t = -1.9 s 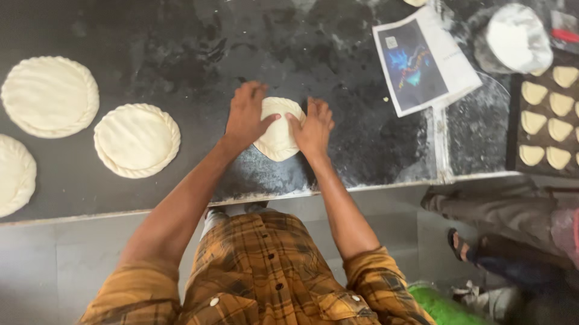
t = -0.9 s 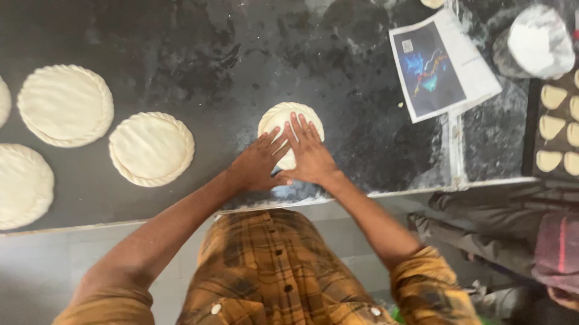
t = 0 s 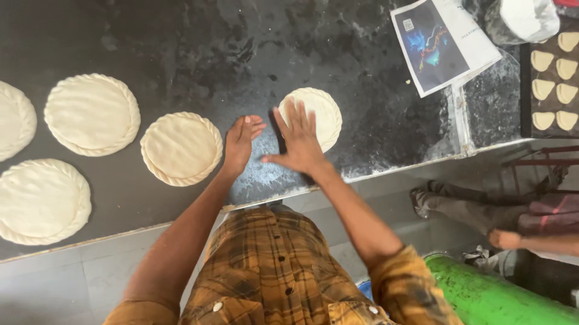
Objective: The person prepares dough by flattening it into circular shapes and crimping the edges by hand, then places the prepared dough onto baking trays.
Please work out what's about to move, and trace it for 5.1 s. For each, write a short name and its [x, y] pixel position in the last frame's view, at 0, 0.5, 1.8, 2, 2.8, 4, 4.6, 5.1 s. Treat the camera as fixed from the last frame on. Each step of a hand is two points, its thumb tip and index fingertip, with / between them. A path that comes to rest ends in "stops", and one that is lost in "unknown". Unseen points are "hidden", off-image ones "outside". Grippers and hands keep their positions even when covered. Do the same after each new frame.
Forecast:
round crimped dough pie: [310, 120] [311, 121] [333, 115] [334, 110] [356, 17] outside outside outside
left hand: [247, 118]/[259, 119] [248, 117]/[260, 120] [324, 92]/[314, 78] [323, 96]/[321, 67] [332, 59]/[322, 54] [78, 23]/[77, 27] [115, 148]/[106, 150] [104, 215]/[107, 232]
right hand: [262, 162]/[279, 108] [284, 161]/[309, 114] [329, 93]/[335, 87] [333, 98]/[340, 87] [380, 35]/outside [107, 12]/[94, 0] [104, 49]/[87, 12] [190, 111]/[187, 91]

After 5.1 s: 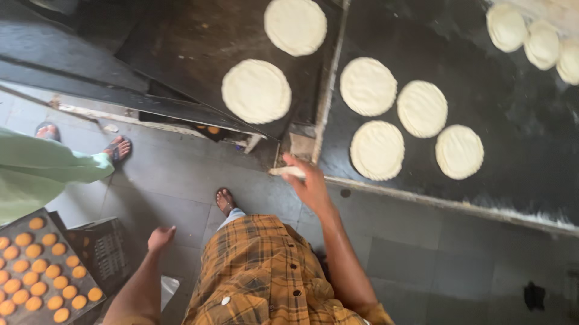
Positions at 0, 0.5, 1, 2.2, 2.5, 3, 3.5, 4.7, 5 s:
round filled dough pie: [507, 27] hidden hidden outside outside outside [554, 116] [543, 146] [545, 146]
left hand: [182, 219]/[178, 232] [307, 219]/[301, 222] [394, 232]/[397, 232] outside outside outside [461, 119]/[459, 102] [472, 176]/[467, 152] [481, 174]/[470, 151]
right hand: [283, 175]/[286, 156] [417, 261]/[424, 257] [418, 257]/[426, 249] outside outside outside [496, 113]/[508, 102] [473, 179]/[474, 156] [477, 173]/[480, 148]

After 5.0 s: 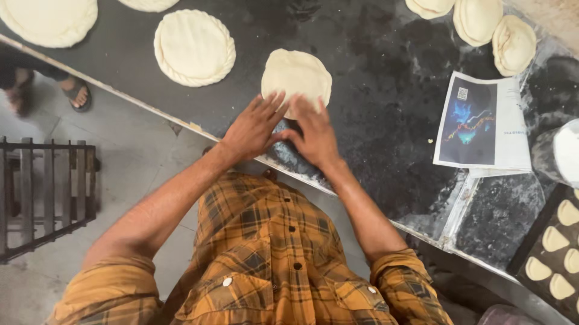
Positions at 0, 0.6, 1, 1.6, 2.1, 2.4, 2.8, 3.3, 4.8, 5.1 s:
round filled dough pie: [297, 84] [296, 91] [288, 87] [284, 84] [280, 84] [283, 89] [280, 89] [278, 89] [302, 89] [300, 85]
left hand: [286, 136]/[283, 101] [294, 91]/[294, 57] [293, 91]/[300, 62] [297, 94]/[308, 68] [299, 92]/[310, 70] [306, 96]/[313, 84] [303, 92]/[310, 91] [306, 92]/[310, 91] [266, 116]/[267, 115] [266, 117]/[268, 116]
right hand: [283, 134]/[298, 100] [301, 90]/[316, 54] [336, 78]/[344, 65] [312, 99]/[330, 84] [292, 114]/[306, 90] [316, 95]/[320, 93] [308, 105]/[313, 103] [305, 119]/[308, 108] [315, 119]/[320, 120] [300, 126]/[307, 116]

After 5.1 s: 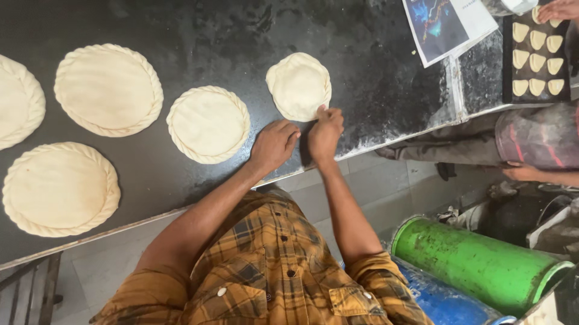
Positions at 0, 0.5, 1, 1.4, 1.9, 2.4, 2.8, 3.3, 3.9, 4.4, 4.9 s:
round filled dough pie: [299, 87] [302, 87] [302, 87] [302, 89] [301, 87] [301, 96] [299, 93] [284, 98] [284, 96] [282, 91] [279, 90]
left hand: [296, 135]/[296, 133] [299, 135]/[298, 133] [299, 136]/[298, 133] [299, 138]/[298, 135] [283, 116]/[283, 103] [309, 77]/[297, 66] [297, 88]/[280, 68] [259, 122]/[247, 120] [255, 117]/[248, 116] [257, 116]/[252, 112] [257, 116]/[252, 112]
right hand: [321, 121]/[321, 109] [317, 121]/[320, 112] [317, 117]/[322, 112] [317, 119]/[325, 118] [316, 128]/[315, 119] [314, 90]/[320, 91] [311, 100]/[325, 85] [317, 96]/[320, 88] [323, 100]/[323, 88] [312, 113]/[308, 101] [309, 107]/[309, 99]

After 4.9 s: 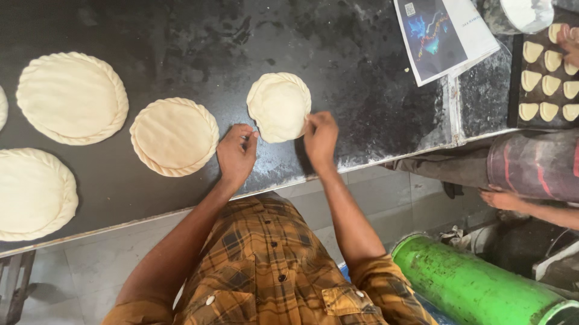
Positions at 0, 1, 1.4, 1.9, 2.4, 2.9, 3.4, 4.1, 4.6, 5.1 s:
left hand: [255, 134]/[250, 130] [259, 133]/[255, 131] [259, 134]/[254, 130] [260, 135]/[255, 132] [291, 92]/[282, 70] [291, 106]/[286, 78] [260, 125]/[251, 116] [262, 121]/[256, 116] [257, 121]/[253, 115] [256, 118]/[253, 114]
right hand: [308, 124]/[308, 117] [305, 128]/[312, 125] [300, 140]/[300, 129] [287, 142]/[293, 131] [297, 112]/[311, 108] [303, 116]/[314, 101] [314, 105]/[318, 98] [316, 108]/[322, 100] [315, 116]/[318, 107] [305, 129]/[303, 114]

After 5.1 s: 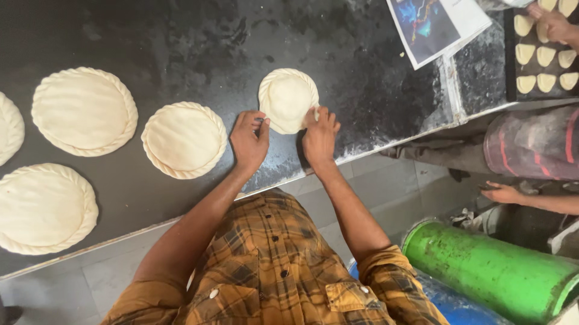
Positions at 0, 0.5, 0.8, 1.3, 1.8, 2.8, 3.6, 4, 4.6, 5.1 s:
round filled dough pie: [289, 101] [289, 101] [290, 102] [292, 99] [292, 100] [298, 114] [295, 110] [298, 110] stops
left hand: [266, 120]/[262, 116] [268, 121]/[264, 117] [269, 123]/[265, 118] [272, 121]/[269, 115] [272, 122]/[269, 116] [301, 108]/[306, 71] [274, 131]/[264, 119] [277, 129]/[267, 120] [277, 127]/[268, 118] [280, 126]/[272, 118]
right hand: [315, 128]/[312, 113] [311, 123]/[309, 117] [320, 125]/[320, 117] [307, 132]/[310, 119] [310, 124]/[311, 121] [306, 113]/[320, 103] [317, 93]/[316, 87] [328, 98]/[322, 93] [328, 113]/[320, 104] [328, 118]/[320, 106]

